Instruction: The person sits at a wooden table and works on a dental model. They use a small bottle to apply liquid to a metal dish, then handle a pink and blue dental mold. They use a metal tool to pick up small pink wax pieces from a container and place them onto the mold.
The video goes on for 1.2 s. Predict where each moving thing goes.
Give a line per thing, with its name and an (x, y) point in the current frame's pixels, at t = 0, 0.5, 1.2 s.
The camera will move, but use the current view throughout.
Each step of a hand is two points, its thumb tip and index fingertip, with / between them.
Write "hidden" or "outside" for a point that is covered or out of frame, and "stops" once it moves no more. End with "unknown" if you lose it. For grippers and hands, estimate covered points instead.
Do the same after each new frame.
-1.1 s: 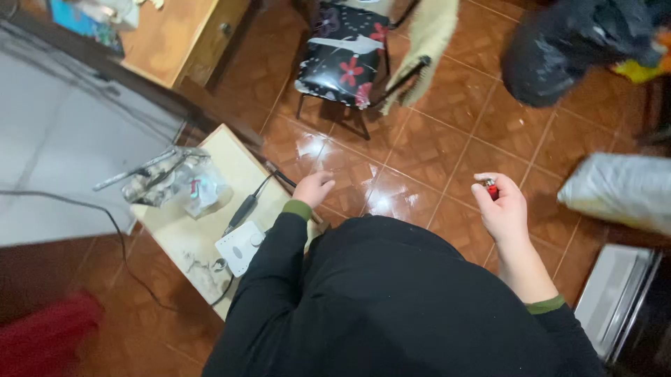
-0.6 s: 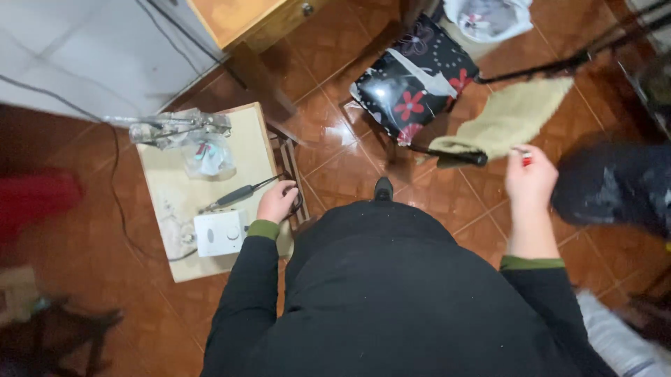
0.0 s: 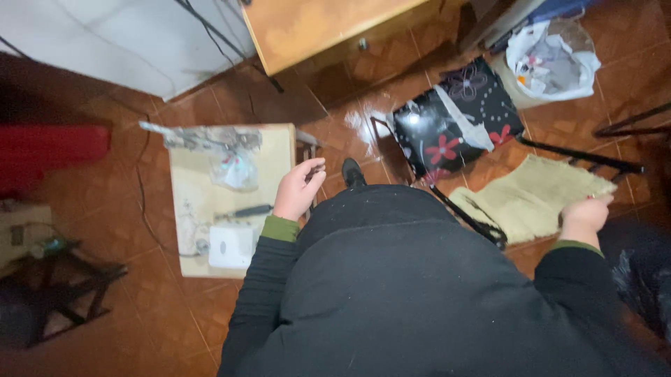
red lighter: (543, 235) (542, 217) outside
black chair with floral seat: (457, 120) (440, 116) hidden
left hand: (322, 174)/(322, 162) (296, 110)/(298, 98) (348, 9)/outside
right hand: (578, 204)/(612, 198) (536, 216)/(560, 217) outside

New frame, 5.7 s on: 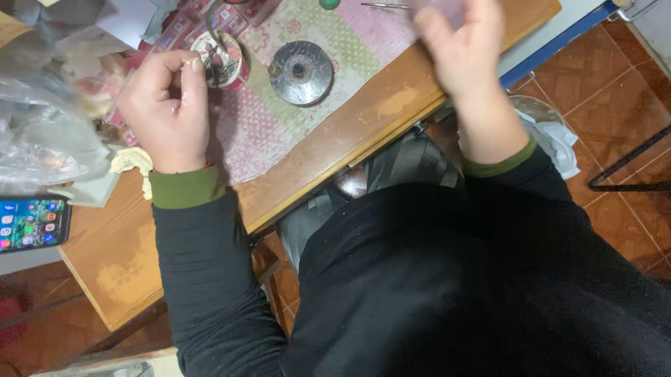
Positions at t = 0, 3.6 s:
small clear plastic bottle: (440, 15) (357, 75)
left hand: (192, 63)/(195, 67) (185, 83)/(196, 91)
right hand: (422, 18)/outside (359, 85)/(360, 49)

